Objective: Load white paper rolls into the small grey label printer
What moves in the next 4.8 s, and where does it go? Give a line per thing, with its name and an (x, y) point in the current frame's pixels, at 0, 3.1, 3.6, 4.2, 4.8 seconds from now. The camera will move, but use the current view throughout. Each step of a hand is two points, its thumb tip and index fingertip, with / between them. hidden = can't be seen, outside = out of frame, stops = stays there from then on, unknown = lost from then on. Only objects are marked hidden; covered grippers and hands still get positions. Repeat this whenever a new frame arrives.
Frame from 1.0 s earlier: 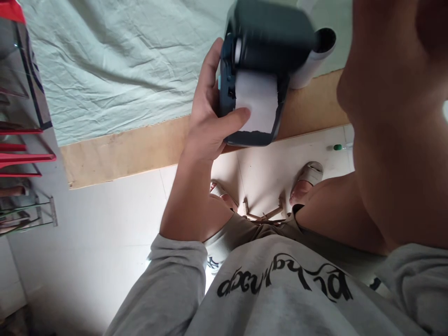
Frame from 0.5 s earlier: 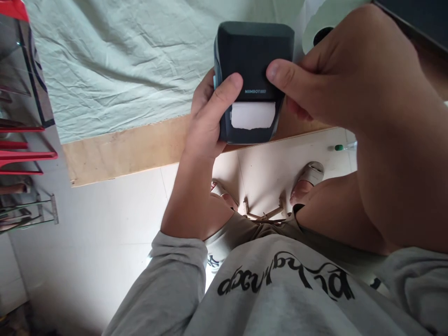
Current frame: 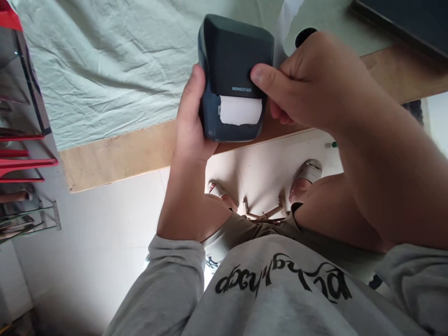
small grey label printer: (234, 79) (237, 89) stops
white paper roll with narrow core: (240, 110) hidden (358, 15) stops
white paper roll with wide black core: (302, 41) (302, 41) (298, 65) (297, 66) (292, 71)
left hand: (196, 67)/(236, 62) (195, 81)/(234, 75) (200, 76)/(235, 72) (207, 73)/(232, 74) (206, 73)/(233, 74)

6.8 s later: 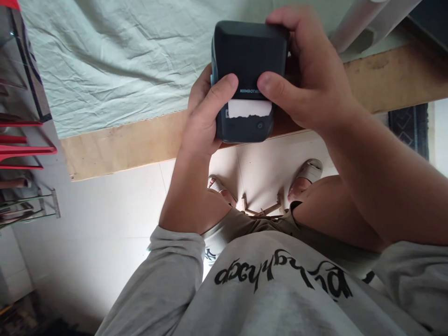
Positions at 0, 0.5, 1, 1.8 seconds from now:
left hand: (232, 73)/(241, 68) (211, 52)/(248, 35) (203, 63)/(228, 70) (209, 55)/(250, 52)
right hand: (265, 85)/(266, 29) (272, 80)/(272, 19) (269, 80)/(275, 16) (267, 100)/(266, 28)

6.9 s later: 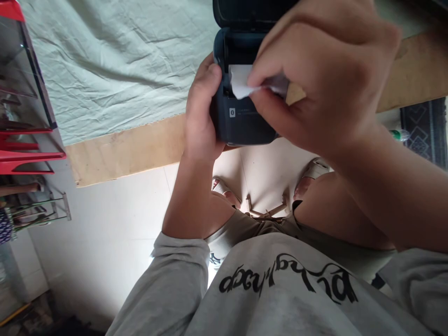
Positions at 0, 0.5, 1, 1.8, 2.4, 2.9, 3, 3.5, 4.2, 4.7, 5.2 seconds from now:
small grey label printer: (244, 93) (257, 86) (256, 83) (252, 77) (246, 73) (249, 71) stops
white paper roll with narrow core: (246, 79) (259, 93) (256, 116) (255, 115) (252, 111) stops
white paper roll with wide black core: hidden (319, 32) (319, 32) (319, 32) (310, 40) (311, 38) (313, 37) (317, 20) (318, 26) (325, 31) (332, 15)
left hand: (218, 63)/(251, 71) (246, 104)/(236, 35) (242, 82)/(233, 40) (234, 77)/(231, 44) (229, 74)/(229, 50) (231, 69)/(236, 51) (232, 68)/(236, 51) (230, 71)/(235, 49) (229, 68)/(236, 52) (231, 72)/(237, 53) (224, 63)/(238, 47)

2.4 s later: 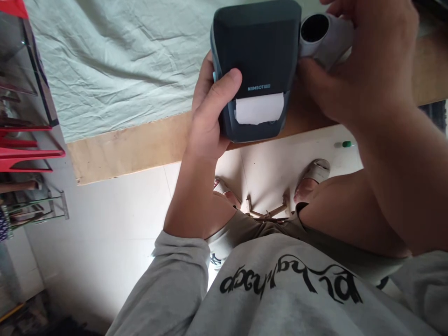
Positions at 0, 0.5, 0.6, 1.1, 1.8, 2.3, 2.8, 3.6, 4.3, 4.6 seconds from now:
white paper roll with narrow core: (259, 109) (260, 108) (260, 108) (261, 109) (260, 110) (260, 110) (261, 109) (259, 105) (265, 62) (256, 71)
white paper roll with wide black core: (318, 39) (319, 37) (322, 37) (325, 21) (325, 27) (333, 31) (343, 15) stops
left hand: (238, 72)/(239, 48) (241, 66)/(247, 49) (242, 66)/(246, 49) (240, 68)/(246, 47) (239, 65)/(246, 50) (240, 69)/(247, 51) (235, 60)/(248, 45) (224, 73)/(238, 50) (222, 65)/(239, 51) (224, 65)/(241, 48)
right hand: (317, 65)/(330, 2) (318, 62)/(331, 23) (311, 65)/(328, 19) (327, 44)/outside (320, 58)/(326, 12) (339, 54)/outside (315, 99)/(300, 76) (289, 97)/(306, 57) unknown

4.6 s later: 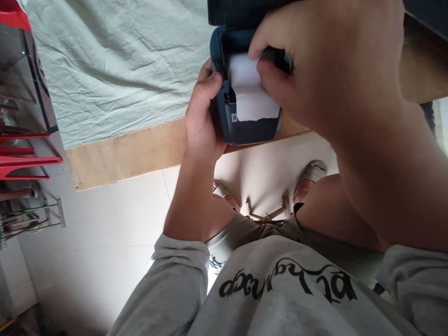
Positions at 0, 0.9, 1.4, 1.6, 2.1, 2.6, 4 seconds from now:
small grey label printer: (245, 86) (246, 87) (247, 87) (251, 86) (255, 86) (249, 87) (254, 86)
white paper roll with narrow core: (249, 79) hidden hidden hidden (401, 15) stops
white paper roll with wide black core: (324, 30) (324, 30) (324, 30) (324, 30) (314, 49) (318, 64) (308, 27)
left hand: (218, 75)/(233, 60) (211, 70)/(234, 64) (215, 71)/(240, 65) (220, 69)/(246, 64) (220, 68)/(245, 62) (220, 71)/(249, 64) (229, 72)/(239, 52)

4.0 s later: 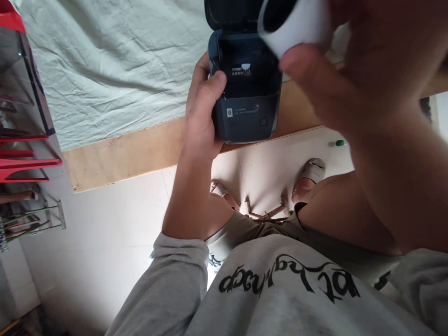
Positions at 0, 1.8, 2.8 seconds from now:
white paper roll with wide black core: (295, 23) (245, 88) (249, 121)
left hand: (219, 71)/(228, 50) (245, 93)/(226, 43) (235, 81)/(236, 67)
right hand: (322, 67)/(303, 12) (256, 108)/outside (261, 92)/(259, 16)

